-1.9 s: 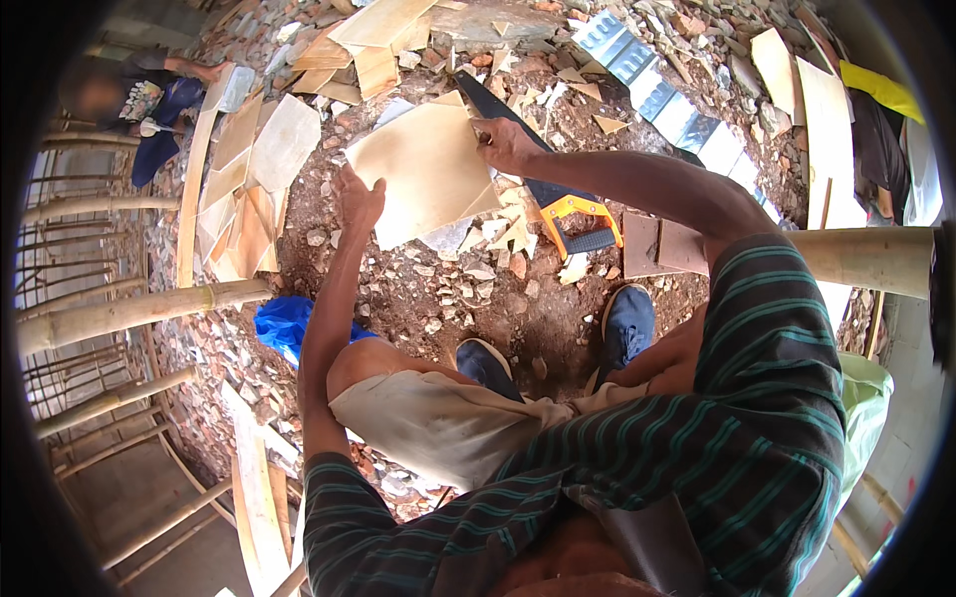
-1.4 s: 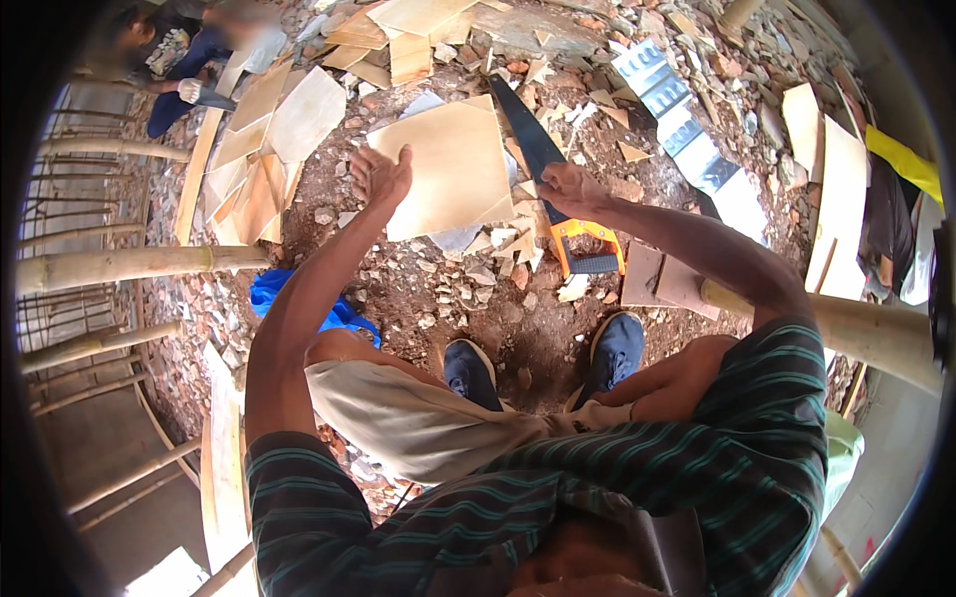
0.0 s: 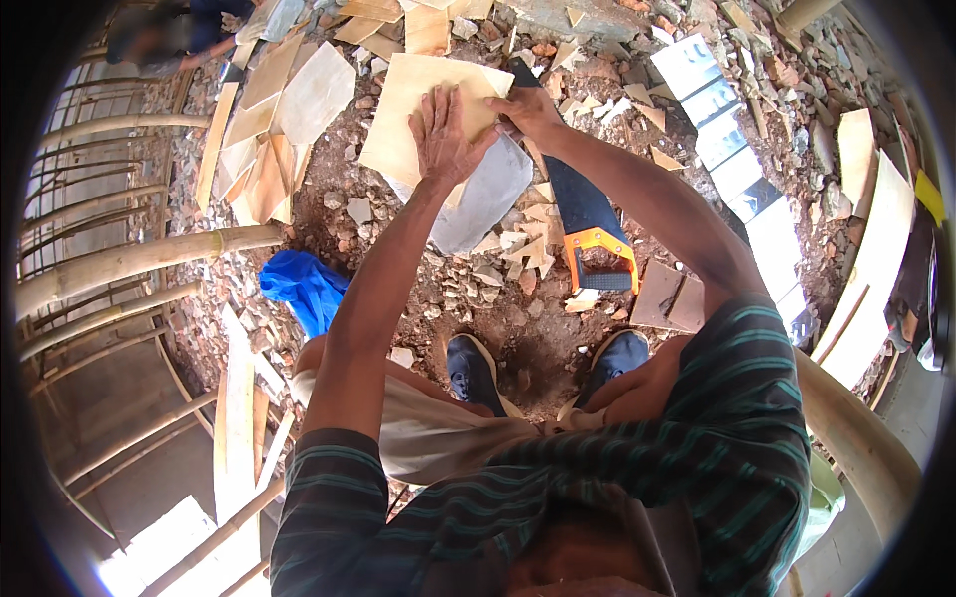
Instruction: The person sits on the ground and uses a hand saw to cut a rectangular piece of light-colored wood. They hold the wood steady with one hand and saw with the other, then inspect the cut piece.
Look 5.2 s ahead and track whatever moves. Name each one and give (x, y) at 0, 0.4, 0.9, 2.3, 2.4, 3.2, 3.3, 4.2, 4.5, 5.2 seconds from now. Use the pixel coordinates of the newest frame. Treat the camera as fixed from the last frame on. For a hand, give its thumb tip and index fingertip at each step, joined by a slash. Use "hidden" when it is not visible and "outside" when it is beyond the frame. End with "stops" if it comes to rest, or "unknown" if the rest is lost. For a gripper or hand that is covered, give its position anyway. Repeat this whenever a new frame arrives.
hand saw with orange handle: (575, 190) (571, 180) (602, 179) (540, 146) (529, 124) (553, 168) (536, 136) (557, 183) (528, 128) (564, 185)
right hand: (488, 103)/(498, 113) (593, 289)/(590, 262) (621, 254)/(637, 224) (563, 185)/(567, 154) (544, 158)/(549, 130) (589, 213)/(592, 180) (563, 171)/(563, 144) (599, 248)/(600, 214) (530, 156)/(531, 126) (595, 244)/(599, 210)

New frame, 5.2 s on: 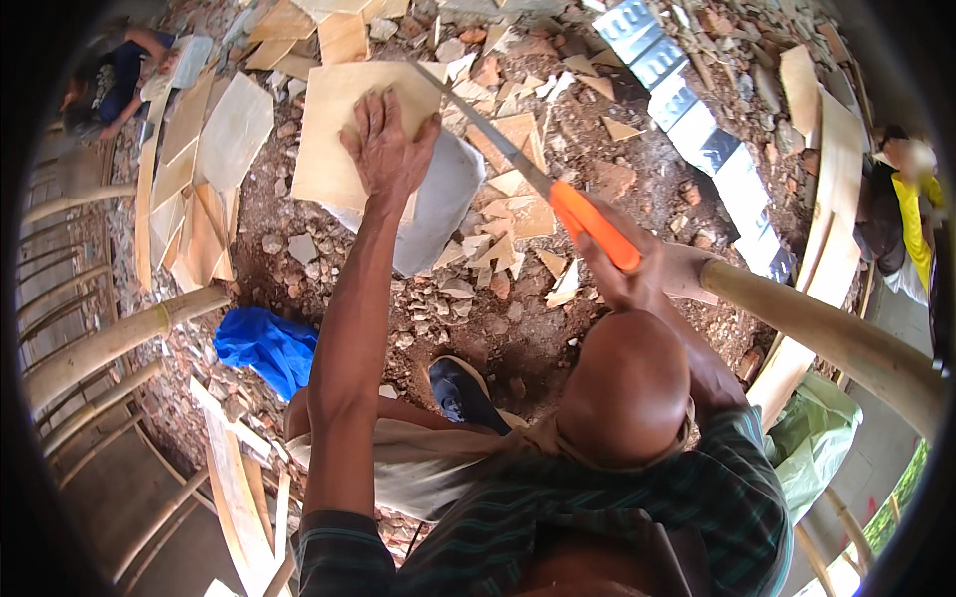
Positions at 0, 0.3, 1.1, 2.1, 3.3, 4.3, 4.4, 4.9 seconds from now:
hand saw with orange handle: (533, 173) (469, 105) (517, 163) (456, 168) (420, 80) (485, 153) (450, 113) (424, 89)
left hand: (433, 121)/(390, 89) (434, 120)/(389, 86) (413, 133)/(389, 96) (418, 144)/(396, 98) stops
right hand: (575, 231)/(572, 193) (495, 140)/(489, 112) (577, 230)/(568, 197) (543, 267)/(529, 228) (468, 106)/(470, 91) (526, 192)/(525, 147) (487, 155)/(490, 125) (459, 129)/(470, 107)

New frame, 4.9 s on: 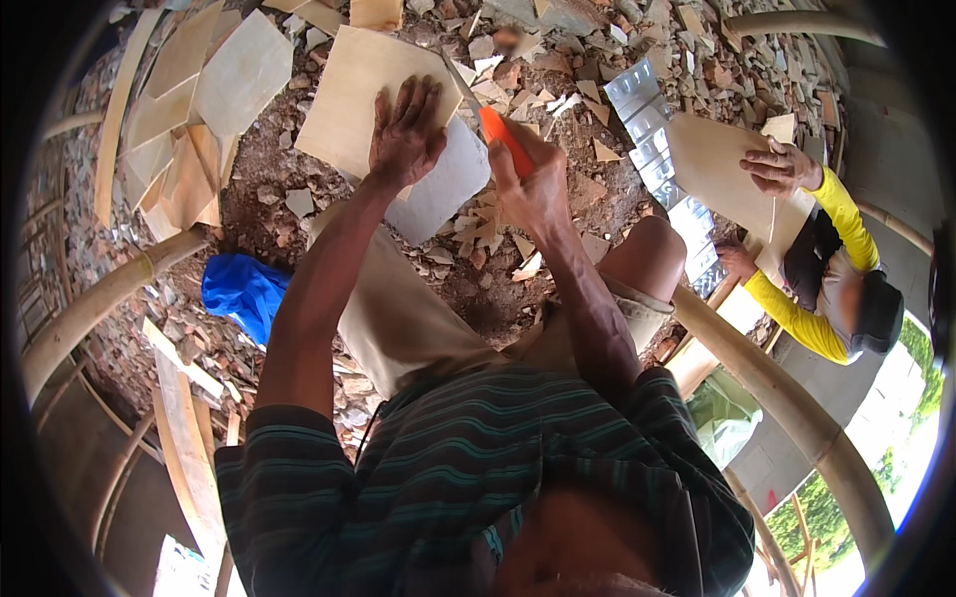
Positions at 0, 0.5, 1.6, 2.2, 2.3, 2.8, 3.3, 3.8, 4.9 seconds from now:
hand saw with orange handle: (482, 113) (546, 202) (504, 156) (517, 183) (491, 138) (474, 109) (507, 160) (504, 173) (511, 163)
right hand: (510, 164)/(513, 136) (583, 269)/(586, 236) (540, 253)/(545, 225) (531, 220)/(529, 180) (512, 192)/(509, 159) (492, 181)/(491, 149) (525, 204)/(516, 199) (531, 204)/(519, 188) (535, 206)/(532, 167)

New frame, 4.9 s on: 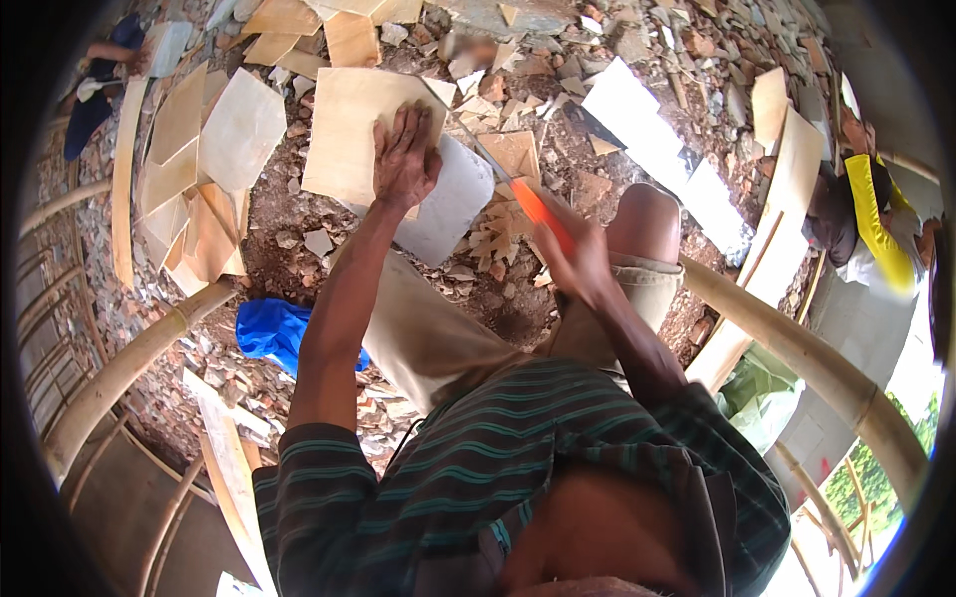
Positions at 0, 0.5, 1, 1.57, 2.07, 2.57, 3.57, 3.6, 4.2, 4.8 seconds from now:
hand saw with orange handle: (505, 176) (533, 179) (532, 205) (510, 174) (464, 127) (514, 170) (484, 161) (478, 161) (493, 97) (500, 123)
left hand: (433, 151)/(428, 109) (423, 145)/(422, 105) (423, 143)/(430, 108) (423, 149)/(433, 111) (429, 150)/(441, 111) (425, 145)/(432, 104) (423, 150)/(432, 112) (422, 148)/(428, 109) (423, 141)/(431, 104) (395, 120)/(372, 84)
right hand: (535, 213)/(526, 176) (579, 231)/(578, 199) (579, 279)/(577, 248) (534, 196)/(524, 156) (498, 179)/(498, 150) (567, 239)/(565, 211) (521, 226)/(518, 202) (517, 231)/(514, 209) (507, 170)/(518, 137) (462, 181)/(461, 152)

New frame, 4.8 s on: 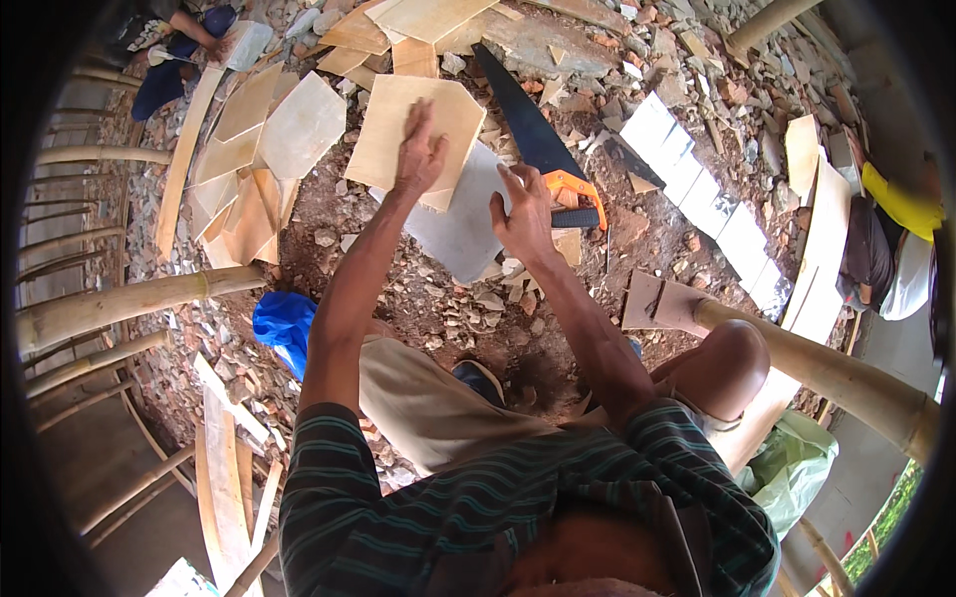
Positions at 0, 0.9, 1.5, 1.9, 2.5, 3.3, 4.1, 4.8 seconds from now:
light plywood board: (414, 140) (409, 145) (450, 156) (442, 162) (438, 167) stops
hand saw with orange handle: (544, 149) (544, 149) (544, 149) (544, 149) (539, 148) (562, 140) (535, 165) (574, 207)
left hand: (445, 138)/(429, 101) (395, 164)/(375, 161) (457, 188)/(460, 185) (460, 195)/(462, 193) (462, 196)/(438, 197) (489, 147)/(465, 120) stops
right hand: (501, 199)/(503, 169) (500, 211)/(503, 191) (491, 187)/(488, 177) (489, 190)/(490, 174) (548, 202)/(556, 190) (593, 197)/(601, 207) (564, 203)/(571, 179) (611, 237)/(612, 220)

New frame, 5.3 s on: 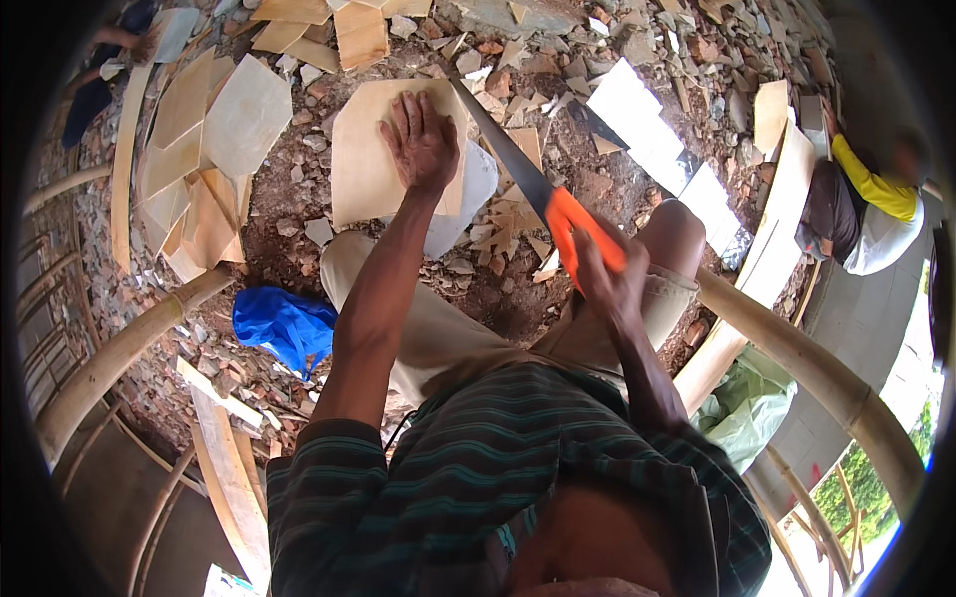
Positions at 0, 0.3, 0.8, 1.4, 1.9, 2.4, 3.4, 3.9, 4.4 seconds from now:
hand saw with orange handle: (535, 185) (551, 211) (532, 180) (515, 164) (541, 206) (525, 183) (494, 134) (525, 187) (518, 181)
right hand: (574, 221)/(574, 201) (584, 236)/(583, 211) (572, 216)/(571, 200) (550, 199)/(550, 177) (567, 234)/(566, 212) (557, 225)/(562, 207) (523, 178)/(524, 157) (548, 222)/(551, 196) (544, 218)/(546, 194)

